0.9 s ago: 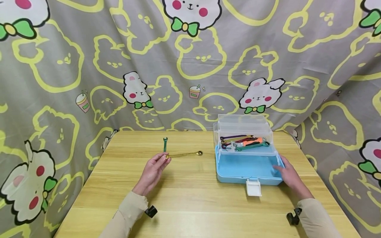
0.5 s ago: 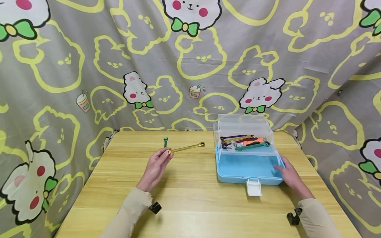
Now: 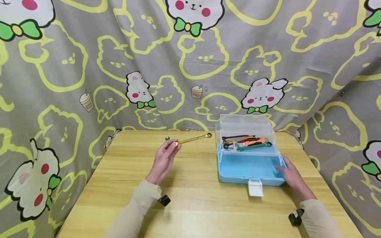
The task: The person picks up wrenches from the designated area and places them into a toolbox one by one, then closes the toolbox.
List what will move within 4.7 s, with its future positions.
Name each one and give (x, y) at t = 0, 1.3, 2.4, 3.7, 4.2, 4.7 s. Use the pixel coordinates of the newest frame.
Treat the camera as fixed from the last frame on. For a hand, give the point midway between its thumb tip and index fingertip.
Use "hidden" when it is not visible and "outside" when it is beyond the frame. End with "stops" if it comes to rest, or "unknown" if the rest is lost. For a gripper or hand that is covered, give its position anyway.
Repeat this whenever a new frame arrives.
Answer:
gold wrench: (193, 139) (216, 127) (224, 128) (233, 128) (236, 128) (239, 128)
left hand: (176, 143) (206, 127) (213, 129) (220, 130) (222, 129) (226, 131)

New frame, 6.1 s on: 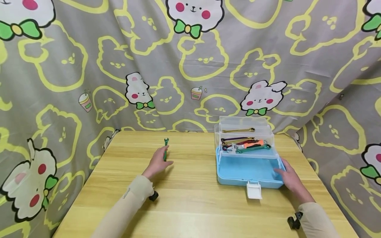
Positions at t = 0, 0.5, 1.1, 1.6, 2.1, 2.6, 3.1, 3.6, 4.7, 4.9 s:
green wrench: (166, 151) (166, 151) (172, 153) (177, 159) (179, 158) (180, 161) (179, 158) (179, 151) (182, 143) (184, 142)
left hand: (171, 154) (168, 161) (169, 162) (166, 164) (168, 162) (168, 165) (167, 162) (165, 157) (167, 149) (169, 148)

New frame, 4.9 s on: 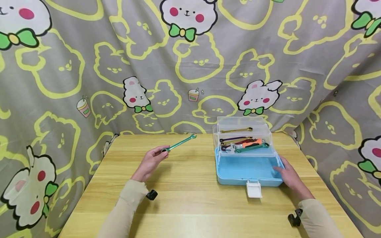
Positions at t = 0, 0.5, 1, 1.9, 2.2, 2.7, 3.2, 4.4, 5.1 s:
green wrench: (180, 143) (187, 139) (200, 134) (213, 131) (215, 130) (217, 129) (221, 128) (234, 128) (236, 129)
left hand: (168, 150) (176, 146) (189, 139) (203, 135) (205, 132) (205, 129) (207, 127) (219, 128) (221, 129)

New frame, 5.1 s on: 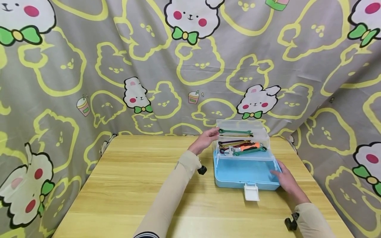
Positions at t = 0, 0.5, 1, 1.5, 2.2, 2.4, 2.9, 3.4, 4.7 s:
left hand: (220, 131) (220, 132) (218, 134) (212, 155) (216, 165) (217, 165) (215, 147) (222, 148) (221, 150)

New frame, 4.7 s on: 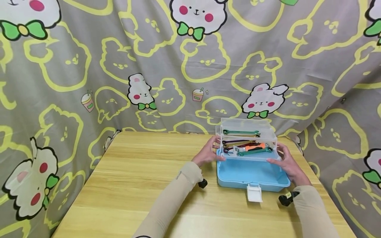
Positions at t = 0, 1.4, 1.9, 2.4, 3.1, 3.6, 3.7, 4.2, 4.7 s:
left hand: (225, 149) (226, 153) (226, 155) (225, 150) (224, 148) (221, 139) unknown
right hand: (273, 150) (276, 155) (278, 156) (286, 152) (288, 143) (289, 145) (289, 145) (287, 141) (291, 141)

